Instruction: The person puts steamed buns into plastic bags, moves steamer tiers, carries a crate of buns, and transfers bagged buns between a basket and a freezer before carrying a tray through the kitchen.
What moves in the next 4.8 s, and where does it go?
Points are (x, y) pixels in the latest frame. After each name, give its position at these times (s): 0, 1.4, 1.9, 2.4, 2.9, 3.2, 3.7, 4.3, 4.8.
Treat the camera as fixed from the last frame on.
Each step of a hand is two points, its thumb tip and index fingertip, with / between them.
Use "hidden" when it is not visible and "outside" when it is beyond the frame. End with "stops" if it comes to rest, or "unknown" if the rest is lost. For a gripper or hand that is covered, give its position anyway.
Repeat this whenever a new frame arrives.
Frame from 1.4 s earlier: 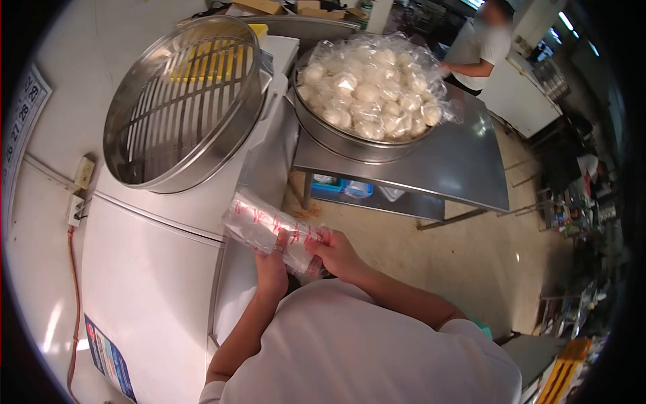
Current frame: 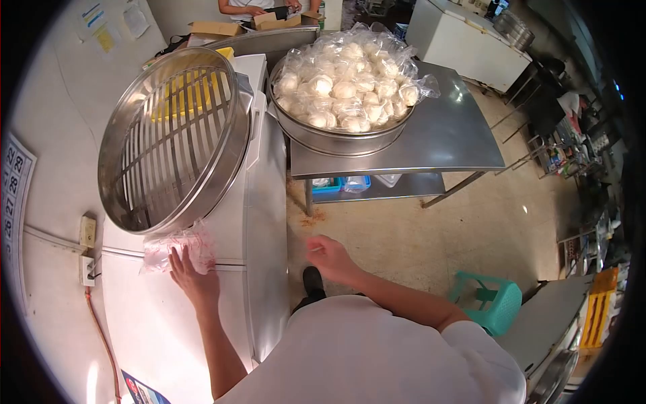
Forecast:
bundle of clear plastic bags with red print: (179, 250) (167, 251) (183, 208) hidden hidden hidden hidden hidden hidden
slatted steel steamer tier: (175, 139) (154, 146) (118, 130) (471, 171) (586, 324) (594, 330) hidden hidden hidden
left hand: (209, 264)/(184, 247) (192, 265)/(181, 249) (188, 223)/(186, 205) (208, 215)/(203, 197) (467, 223)/(472, 211) (507, 227)/(516, 221) (564, 284)/(565, 284) (526, 374)/(528, 376) (542, 380)/(544, 380)
right hand: (308, 254)/(310, 243) (181, 200)/(189, 180) (103, 59)/(128, 64) unknown

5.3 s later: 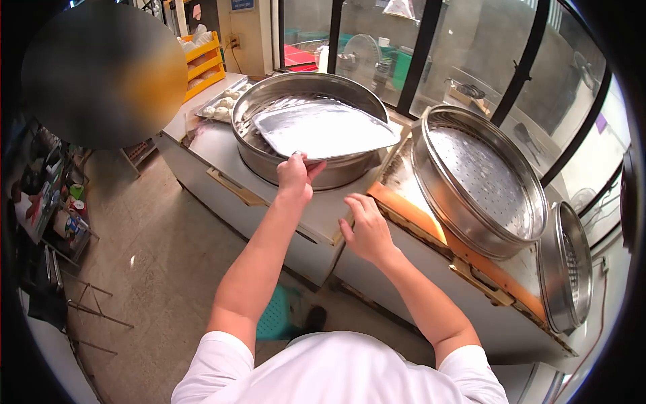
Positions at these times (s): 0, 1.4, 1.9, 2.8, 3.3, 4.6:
slatted steel steamer tier: (311, 133) (548, 116) (594, 260) (588, 263) (590, 254) (585, 260)
empty metal tray: (325, 129) (271, 141) (426, 141) (453, 160) (467, 171) (486, 181)
left hand: (298, 152)/(305, 153) (254, 209)/(256, 195) (425, 215)/(427, 213) (460, 231)/(455, 217) (475, 242)/(473, 235) (547, 280)/(548, 277)

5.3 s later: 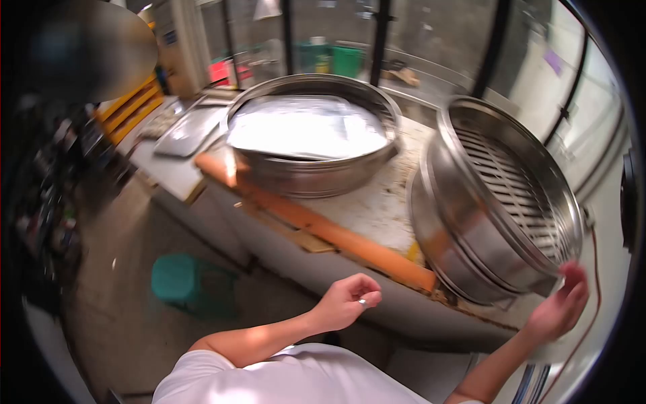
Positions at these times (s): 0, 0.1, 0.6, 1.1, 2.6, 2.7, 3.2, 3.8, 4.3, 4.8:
left hand: (377, 295)/(377, 293) (346, 296)/(347, 293) (129, 325)/(134, 325) (87, 335)/(93, 336) (78, 200)/(80, 194) (81, 195)/(82, 192) (78, 184)/(79, 184) (84, 164)/(86, 164) (90, 151)/(92, 151) (95, 124)/(99, 122)
right hand: (579, 292)/(577, 268) (474, 290)/(476, 279) (146, 323)/(152, 328) (103, 336)/(105, 337) (81, 197)/(82, 199) (82, 193)/(83, 195) (78, 175)/(79, 177) (98, 139)/(101, 139) (103, 132)/(105, 132) (104, 128)/(109, 129)

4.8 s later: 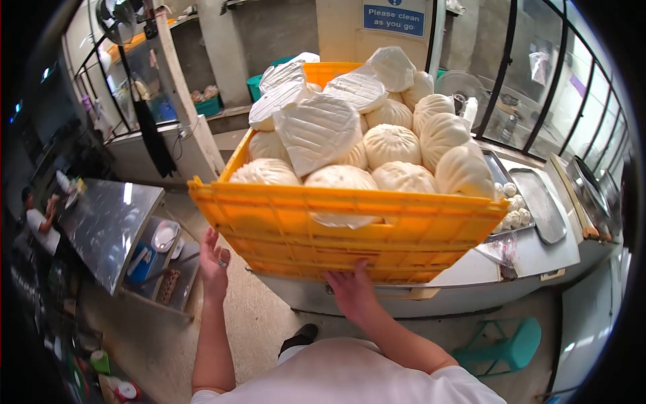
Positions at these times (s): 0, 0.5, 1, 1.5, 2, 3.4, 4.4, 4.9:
yellow crate of large buns: (348, 172) (361, 180) (364, 182) (371, 187) (365, 175) (392, 225) hidden hidden
left hand: (225, 249)/(210, 229) (275, 127)/(277, 95) (255, 121)/(258, 106) (258, 143)/(262, 145) unknown
right hand: (366, 261)/(343, 251) (356, 259)/(346, 244) (359, 258)/(350, 241) (419, 269)/(392, 252) (428, 275)/(416, 253) (480, 330)/(478, 312) unknown

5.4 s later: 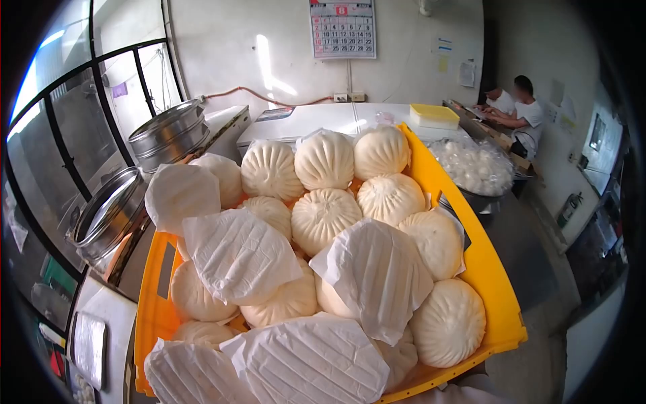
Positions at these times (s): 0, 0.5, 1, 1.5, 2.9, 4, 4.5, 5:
empty metal tray: (90, 348) (90, 348) (90, 348) (90, 348) (90, 348) (90, 348) (90, 348) (100, 365)

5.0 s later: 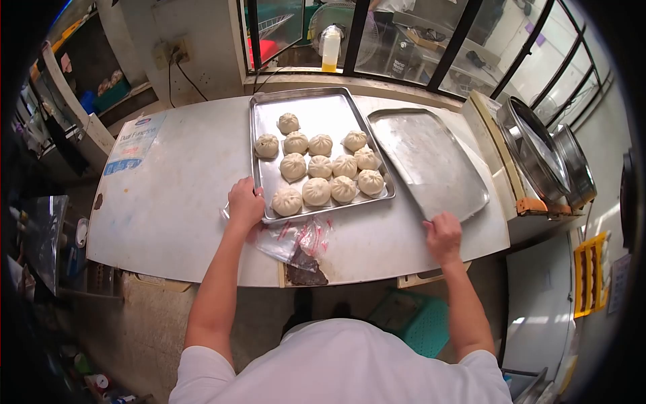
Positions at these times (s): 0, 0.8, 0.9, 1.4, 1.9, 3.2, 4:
metal tray of small buns: (318, 154) (417, 170) (415, 173) hidden hidden (395, 161) (395, 161)
empty metal tray: (429, 165) (507, 173) (500, 164) (404, 130) (395, 161) (157, 152) (165, 108)
loose clear plastic bags with red print: (283, 234) (368, 233) (376, 234) (358, 251) hidden hidden hidden
white chest freezer lid: (167, 192) (167, 192) (167, 192) (167, 192) (161, 207) (138, 86) (155, 59)
left hand: (260, 191)/(254, 183) (371, 193)/(362, 180) (379, 195)/(368, 179) (184, 272)/(174, 267) (152, 287)/(144, 285) (59, 79)/(52, 107) (98, 37)/(85, 49)
right hand: (428, 223)/(436, 225) (585, 277)/(582, 267) (590, 272)/(584, 263) (574, 255)/(568, 232) outside/(550, 381) (107, 193)/(104, 197) (125, 113)/(125, 99)

